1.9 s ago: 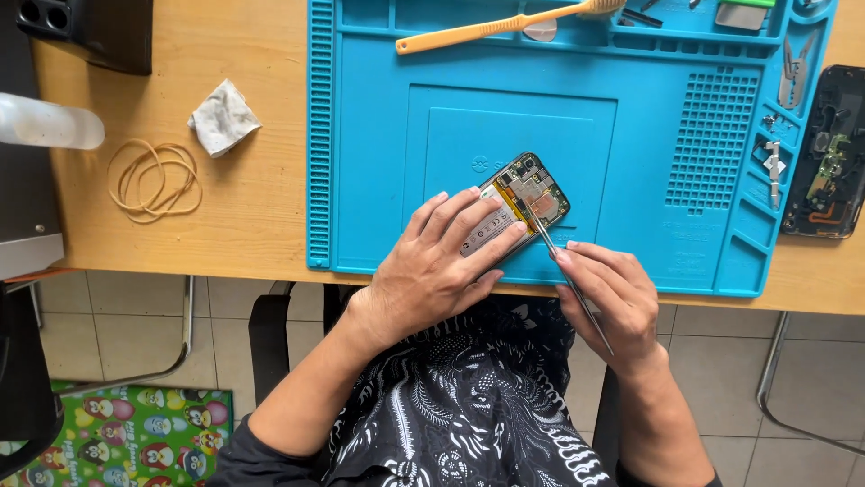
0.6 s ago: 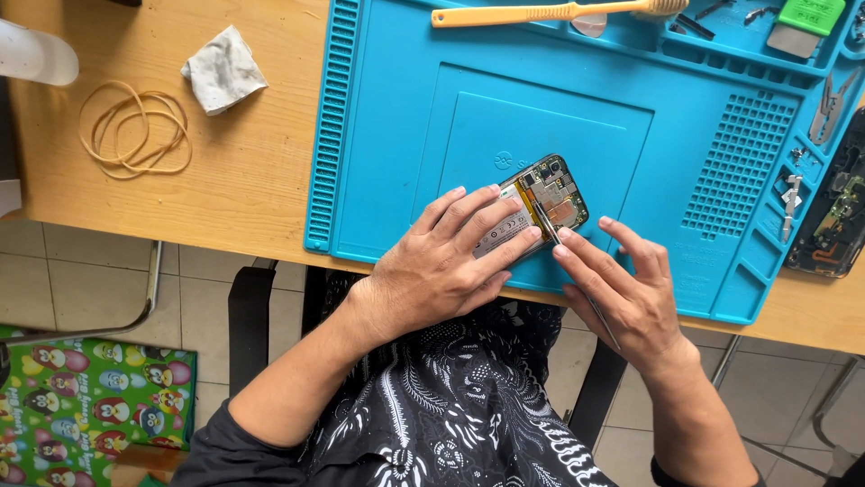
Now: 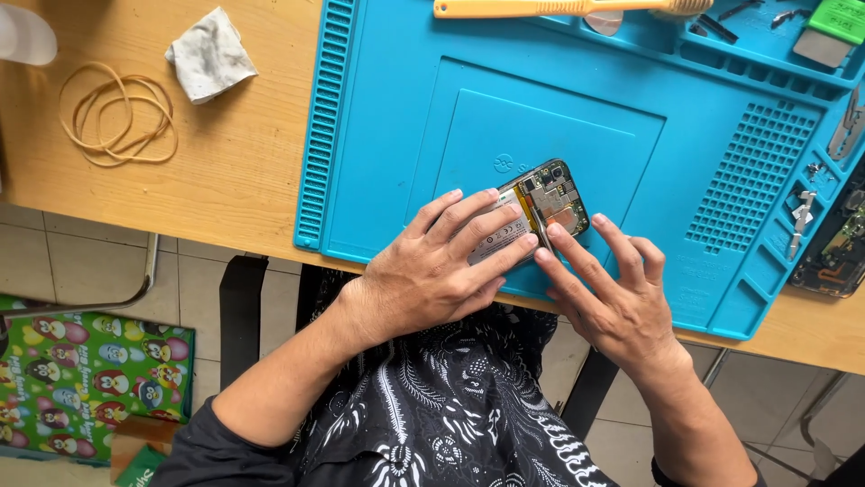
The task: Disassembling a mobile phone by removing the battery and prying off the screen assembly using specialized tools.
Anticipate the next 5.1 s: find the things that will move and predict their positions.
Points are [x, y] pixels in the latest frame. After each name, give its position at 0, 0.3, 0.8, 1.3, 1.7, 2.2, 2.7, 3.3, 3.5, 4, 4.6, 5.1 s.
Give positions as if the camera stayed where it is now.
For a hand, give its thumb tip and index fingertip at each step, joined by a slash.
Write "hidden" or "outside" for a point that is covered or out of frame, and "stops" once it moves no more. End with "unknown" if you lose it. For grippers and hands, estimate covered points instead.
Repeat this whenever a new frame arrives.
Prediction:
opened smartphone frame: [511, 223] [515, 229] [516, 235] [512, 235] [510, 233] [517, 230] [487, 217] [488, 217] [489, 218] [488, 217] [491, 221] [497, 226]
metal tweezers: [569, 277] [609, 294] [673, 288] [658, 280] [661, 281] [722, 313] [650, 341] [573, 345] [594, 344] [548, 340] [559, 344] [594, 353]
phone motherboard: [557, 199] [559, 203] [567, 205] [562, 206] [563, 205] [560, 204] [552, 227] [553, 228] [555, 229] [555, 228] [557, 232] [552, 214]
silver phone battery with yellow edges: [501, 227] [506, 237] [504, 248] [498, 246] [498, 244] [512, 238] [481, 215] [484, 216] [485, 216] [484, 217] [481, 218] [490, 229]
left hand: [504, 275]/[533, 240] [510, 273]/[538, 216] [517, 231]/[539, 203] [515, 217]/[551, 194] [517, 219]/[543, 200] [534, 278]/[550, 201] [494, 260]/[538, 224] [494, 253]/[538, 244] [496, 252]/[537, 245] [494, 252]/[538, 246] [499, 251]/[533, 262] [495, 264]/[531, 197]
right hand: [550, 282]/[535, 252] [594, 301]/[588, 289] [654, 289]/[665, 255] [641, 282]/[648, 246] [641, 284]/[651, 247] [725, 316]/[727, 285] [636, 314]/[645, 314] [560, 329]/[559, 319] [570, 321]/[569, 312] [540, 315]/[534, 315] [547, 328]/[545, 324] [581, 339]/[586, 324]

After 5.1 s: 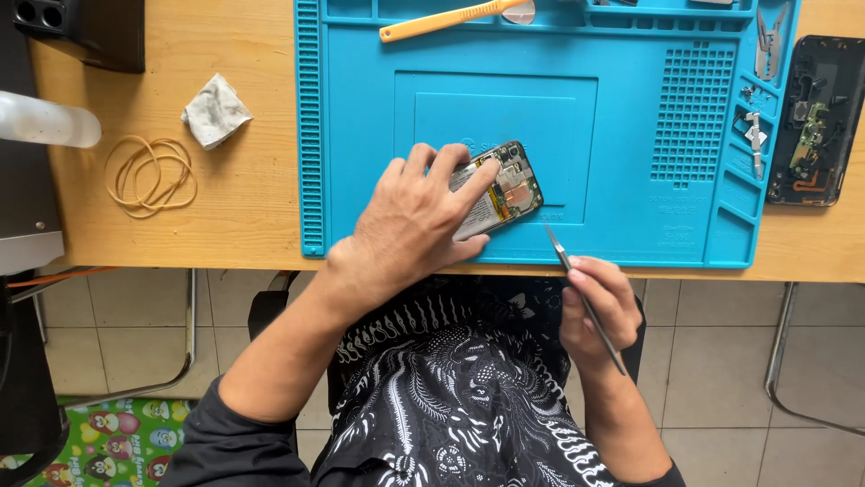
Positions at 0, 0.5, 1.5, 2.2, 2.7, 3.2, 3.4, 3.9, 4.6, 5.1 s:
opened smartphone frame: [470, 202] [456, 212] [447, 201] [442, 201] stops
metal tweezers: [587, 300] [642, 262] [664, 218] [623, 260] stops
phone motherboard: [515, 180] [511, 203] [502, 200] stops
silver phone battery with yellow edges: [465, 206] [451, 213] [434, 202] stops
left hand: [480, 240]/[489, 166] [464, 252]/[491, 190] [456, 245]/[423, 164] [455, 247]/[422, 163] [454, 248]/[421, 164] [454, 247]/[421, 165] [454, 247]/[421, 166] [439, 234]/[487, 220] [453, 223]/[491, 221] [451, 226]/[480, 224]
right hand: [572, 290]/[573, 276] [628, 256]/[623, 234] [642, 213]/[626, 201] [578, 257]/[573, 245] [576, 253]/[568, 245] [583, 255]/[574, 249] [582, 253]/[574, 245] [574, 252]/[567, 241] stops

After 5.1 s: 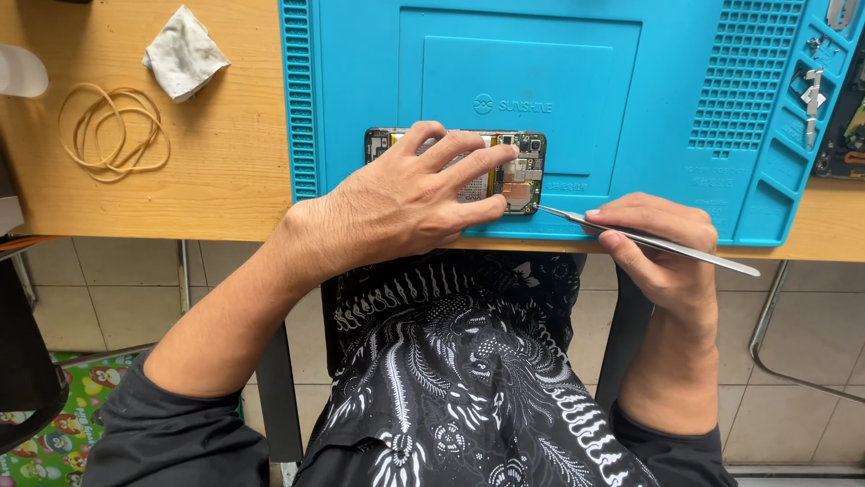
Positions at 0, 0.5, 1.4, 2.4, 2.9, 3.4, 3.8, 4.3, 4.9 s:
metal tweezers: [650, 239] [644, 242] [649, 240] [652, 240] [653, 237] [652, 236] [656, 236] [676, 241] [716, 192]
phone motherboard: [522, 173] [523, 173] [522, 172] [522, 172] [521, 171] [522, 171] [524, 174] [533, 177] [549, 178]
left hand: [465, 199]/[499, 198] [455, 193]/[490, 199] [488, 206]/[487, 204] stops
right hand: [600, 231]/[592, 220] [594, 233]/[589, 221] [599, 233]/[592, 221] [601, 231]/[595, 218] [603, 230]/[596, 222] [606, 228]/[597, 222] [610, 229]/[601, 222] [635, 230]/[623, 222] [676, 177]/[652, 169]

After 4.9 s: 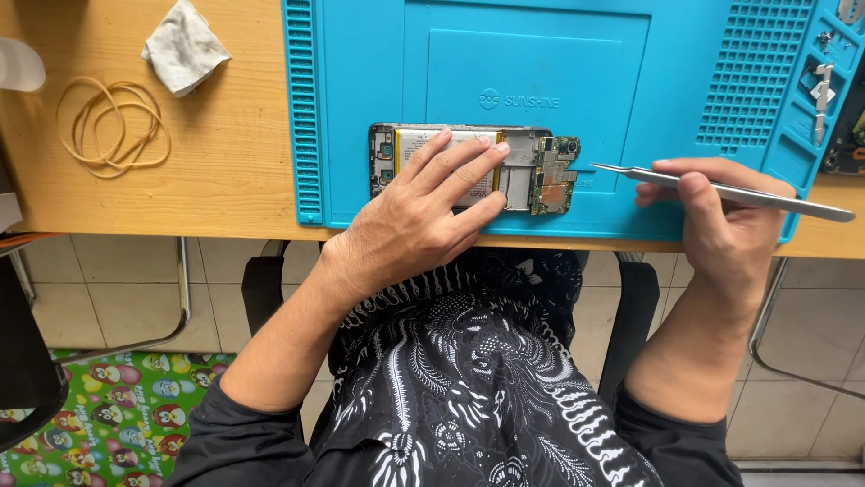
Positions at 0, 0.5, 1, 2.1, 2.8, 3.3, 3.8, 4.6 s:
opened smartphone frame: [461, 169] [461, 168] [460, 169] [464, 169] [464, 169] [464, 169] [467, 168] [505, 166]
metal tweezers: [723, 191] [702, 200] [690, 197] [854, 210] outside outside [768, 50] [652, 64]
phone motherboard: [554, 176] [554, 176] [554, 176] [826, 174] outside outside stops
silver phone battery with yellow edges: [450, 168] [450, 168] [449, 169] [452, 169] [452, 169] [452, 169] [456, 167] [494, 168]
left hand: [491, 203]/[491, 200] [491, 202]/[492, 200] [492, 202]/[491, 201] [363, 146]/[355, 117] [382, 154]/[372, 125] [381, 149]/[373, 118] [438, 211]/[401, 115] [487, 220]/[447, 137]
right hand: [682, 175]/[657, 167] [665, 172]/[646, 171] [648, 168]/[631, 168] outside/[852, 214] outside unknown

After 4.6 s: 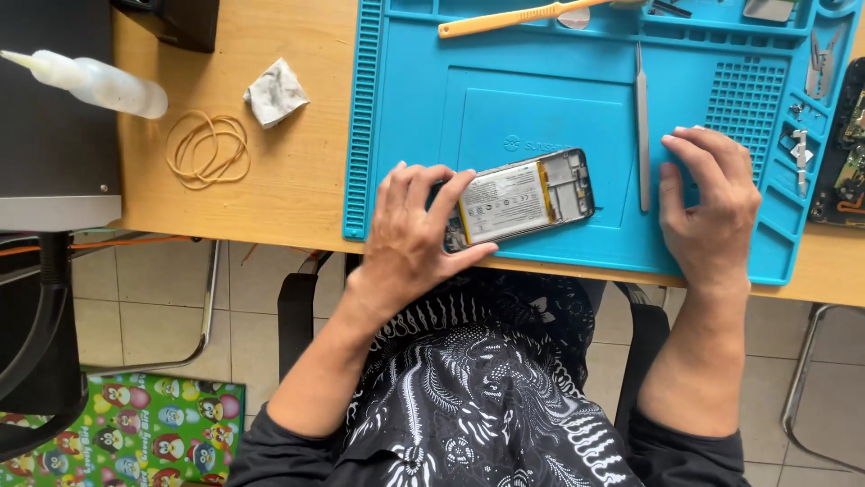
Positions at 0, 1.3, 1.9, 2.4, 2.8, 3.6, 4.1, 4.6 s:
opened smartphone frame: [514, 202] [619, 417] [620, 306] [623, 9] [626, 25] [622, 46] [633, 31] [607, 0]
silver phone battery with yellow edges: [504, 203] [596, 418] [593, 313] [602, 39] [607, 47] [600, 68] [611, 58] [621, 8]
left hand: [496, 248]/[465, 173] [565, 430]/[558, 404] [551, 270]/[547, 288] [589, 29]/[557, 9] [579, 34]/[569, 26] [569, 35]/[560, 35] [572, 33]/[561, 6] outside
right hand: [671, 160]/[665, 140] outside/[649, 376] [651, 380]/[641, 252] outside [694, 7]/outside [652, 57]/outside [706, 21]/outside outside

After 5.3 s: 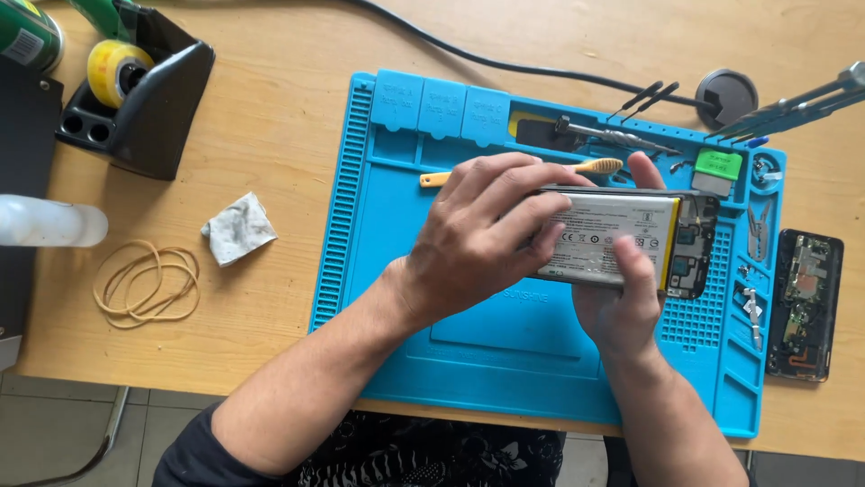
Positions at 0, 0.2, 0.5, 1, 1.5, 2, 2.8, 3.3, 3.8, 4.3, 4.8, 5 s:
opened smartphone frame: [601, 239] [613, 244] [622, 244] [621, 240] [612, 237] [619, 240] [600, 239] [595, 237] [619, 245] [605, 254] [582, 269] [585, 260]
silver phone battery with yellow edges: [608, 239] [619, 238] [630, 244] [629, 240] [622, 238] [625, 238] [605, 235] [603, 229] [615, 235] [574, 233] [553, 229] [553, 221]
left hand: [561, 212]/[566, 203] [584, 257]/[578, 240] [597, 280]/[595, 267] [598, 263]/[592, 268] [589, 252]/[583, 264] [577, 264]/[597, 266] [579, 257]/[568, 258] [569, 245]/[567, 245] [553, 271]/[578, 246] [572, 287]/[588, 205] [550, 230]/[557, 218] [535, 209]/[547, 187]
right hand: [627, 240]/[636, 160] [687, 264]/[645, 187] [691, 285]/[663, 201] [686, 278]/[666, 202] [665, 269]/[650, 203] [653, 274]/[671, 203] [600, 280]/[648, 198] [603, 277]/[646, 199] [573, 275]/[672, 206] [538, 290]/[649, 233] [556, 306]/[621, 228] [596, 291]/[632, 208]

